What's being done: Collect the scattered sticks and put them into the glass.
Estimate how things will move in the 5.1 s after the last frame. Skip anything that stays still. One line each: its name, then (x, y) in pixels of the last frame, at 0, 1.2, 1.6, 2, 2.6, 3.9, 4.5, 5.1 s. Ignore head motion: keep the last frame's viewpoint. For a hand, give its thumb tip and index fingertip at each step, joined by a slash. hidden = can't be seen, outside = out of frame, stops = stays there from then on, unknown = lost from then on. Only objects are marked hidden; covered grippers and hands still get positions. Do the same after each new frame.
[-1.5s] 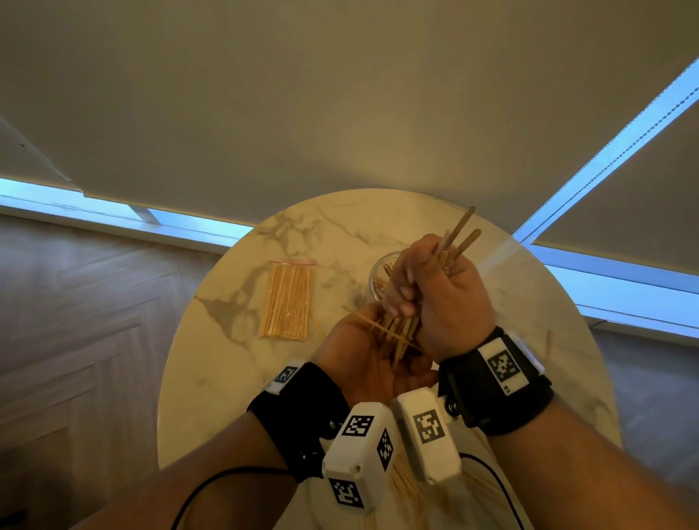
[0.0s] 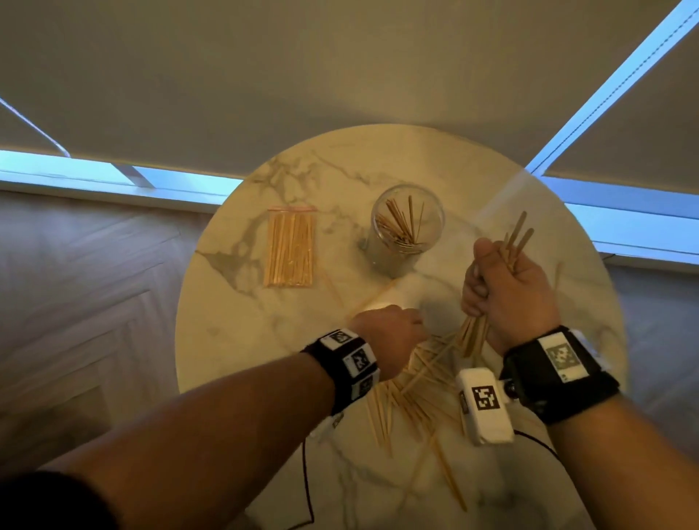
bunch of wooden sticks: (495, 286) (463, 151) (413, 204) hidden hidden hidden hidden hidden
bunch of wooden sticks: (415, 393) (415, 393) (415, 393) (415, 393) (415, 393) (366, 385) (386, 371) (388, 343)
left hand: (407, 346)/(422, 336) (399, 230)/(389, 196) (403, 236)/(391, 186) (402, 248)/(383, 188) (336, 335)/(334, 288) (365, 398)/(356, 387) (311, 394)/(311, 389) (304, 367)/(309, 368)
right hand: (481, 239)/(478, 274) (463, 93)/(447, 136) (388, 208)/(410, 184) (395, 234)/(382, 199) (541, 330)/(540, 319) (365, 416)/(372, 359) (387, 371)/(381, 352) (388, 332)/(379, 311)

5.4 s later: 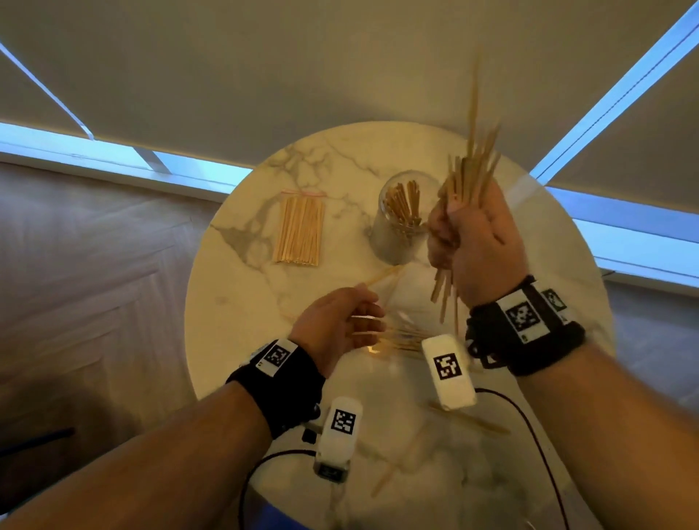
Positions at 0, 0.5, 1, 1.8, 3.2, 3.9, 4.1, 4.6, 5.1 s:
bunch of wooden sticks: (463, 213) (557, 152) (447, 234) (424, 233) (410, 187) hidden hidden hidden hidden
bunch of wooden sticks: (402, 342) (402, 342) (402, 342) (402, 342) (402, 342) (402, 342) (402, 342) (418, 349) (415, 368)
left hand: (367, 288)/(378, 300) (429, 234)/(467, 258) (423, 236)/(430, 238) (410, 242)/(427, 243) (417, 230)/(408, 187) (408, 229)/(381, 178) (389, 274)/(356, 224) (384, 361)/(382, 320) (382, 362)/(392, 332)
right hand: (453, 204)/(442, 196) (552, 110)/(523, 145) (421, 203)/(420, 233) (408, 240)/(406, 217) (400, 166)/(417, 118) (416, 211)/(402, 193) (481, 221)/(477, 206) (448, 351)/(438, 346) (460, 419)/(454, 413)

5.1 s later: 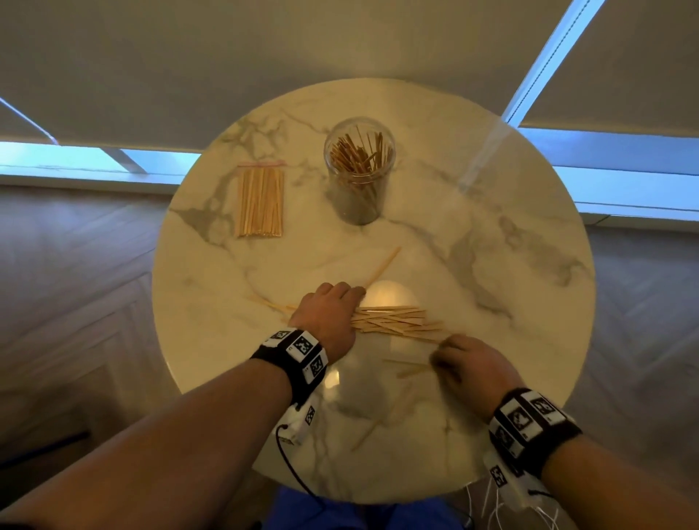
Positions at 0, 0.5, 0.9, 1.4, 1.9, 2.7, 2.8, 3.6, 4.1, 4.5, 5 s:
bunch of wooden sticks: (377, 320) (335, 318) (336, 318) (349, 301) (351, 249) (328, 231) (327, 225) (347, 2) outside outside (313, 92)
left hand: (353, 323)/(362, 293) (282, 338)/(269, 303) (313, 320)/(323, 309) (313, 353)/(311, 342) (309, 313)/(315, 303) (311, 242)/(328, 230) (317, 250)/(326, 228) (347, 188)/(358, 207) (344, 151)/(387, 167) (352, 154)/(377, 136) (351, 172)/(354, 169)
right hand: (439, 370)/(432, 366) (386, 332)/(373, 295) (368, 316)/(363, 309) (374, 311)/(359, 294) (368, 260)/(367, 258) (360, 259)/(352, 266) (362, 257)/(354, 264) (403, 53)/(392, 113) outside/(378, 17) (312, 31)/(319, 62) (312, 153)/(336, 146)

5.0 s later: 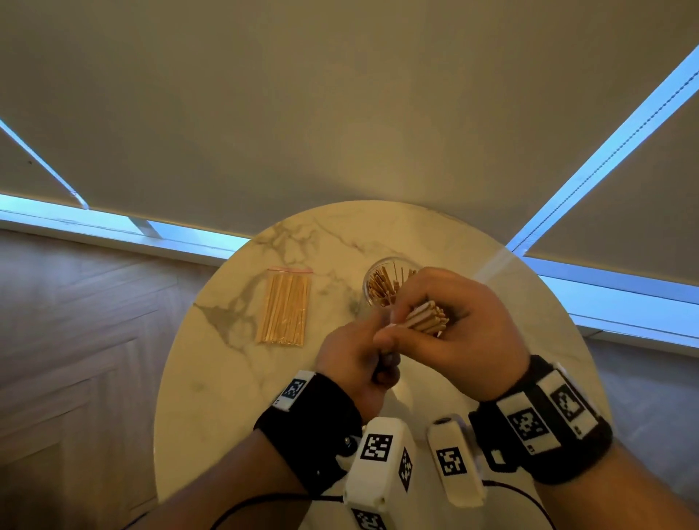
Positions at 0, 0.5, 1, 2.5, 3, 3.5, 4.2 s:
bunch of wooden sticks: (415, 325) (414, 271) hidden hidden hidden hidden hidden
small bunch of wooden sticks: (375, 444) (375, 444) (375, 444) (389, 467) (364, 483) (372, 481) (375, 456)
left hand: (396, 321)/(402, 325) (410, 318)/(371, 253) (404, 319)/(379, 262) (361, 460)/(361, 450) (329, 503)/(327, 460) (320, 494)/(329, 467) (325, 466)/(327, 456)
right hand: (380, 331)/(400, 322) (397, 248)/(411, 258) (367, 264)/(382, 224) outside (392, 486)/(385, 470) (389, 476)/(378, 469) (378, 468)/(380, 459)

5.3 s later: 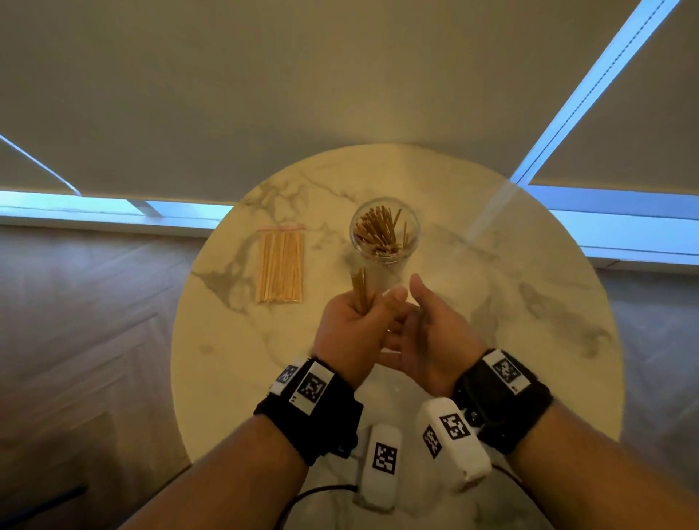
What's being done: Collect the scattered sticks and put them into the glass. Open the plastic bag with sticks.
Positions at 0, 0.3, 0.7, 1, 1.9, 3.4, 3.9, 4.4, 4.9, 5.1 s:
small bunch of wooden sticks: (364, 301) (389, 276) (391, 206) hidden hidden hidden hidden hidden hidden hidden
clear plastic bag of sticks: (281, 264) (281, 264) (281, 264) (281, 264) (281, 264) hidden hidden hidden outside outside
left hand: (398, 296)/(404, 330) (398, 302)/(393, 274) (397, 266)/(354, 196) (390, 260)/(360, 201) (376, 265)/(358, 203) unknown
right hand: (413, 278)/(366, 298) (382, 281)/(371, 271) (407, 184)/(404, 187) (372, 242)/(382, 199) (346, 240)/(352, 240) unknown

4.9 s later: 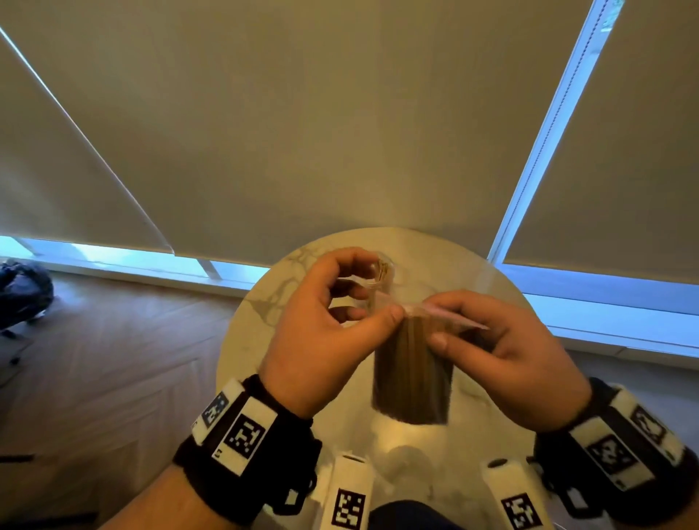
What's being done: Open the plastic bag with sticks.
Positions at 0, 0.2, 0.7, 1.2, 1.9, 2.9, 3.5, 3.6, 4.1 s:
clear plastic bag of sticks: (414, 363) (447, 392) (416, 334) (423, 336) (424, 332) (437, 318) (462, 331) (469, 336) (411, 325)
left hand: (397, 311)/(382, 272) (404, 322)/(415, 327) (410, 333)/(412, 340) (417, 330)/(416, 338) (392, 309)/(412, 311) (457, 275)/(463, 278) (480, 331)/(478, 326) (478, 357)/(474, 336) (421, 340)/(423, 331)
right hand: (433, 338)/(415, 318) (432, 323)/(412, 329) (421, 319)/(443, 338) (437, 317)/(428, 336) (457, 332)/(455, 350) (400, 400)/(407, 390) (411, 402)/(426, 374) (419, 385)/(434, 374) (486, 328)/(458, 290)

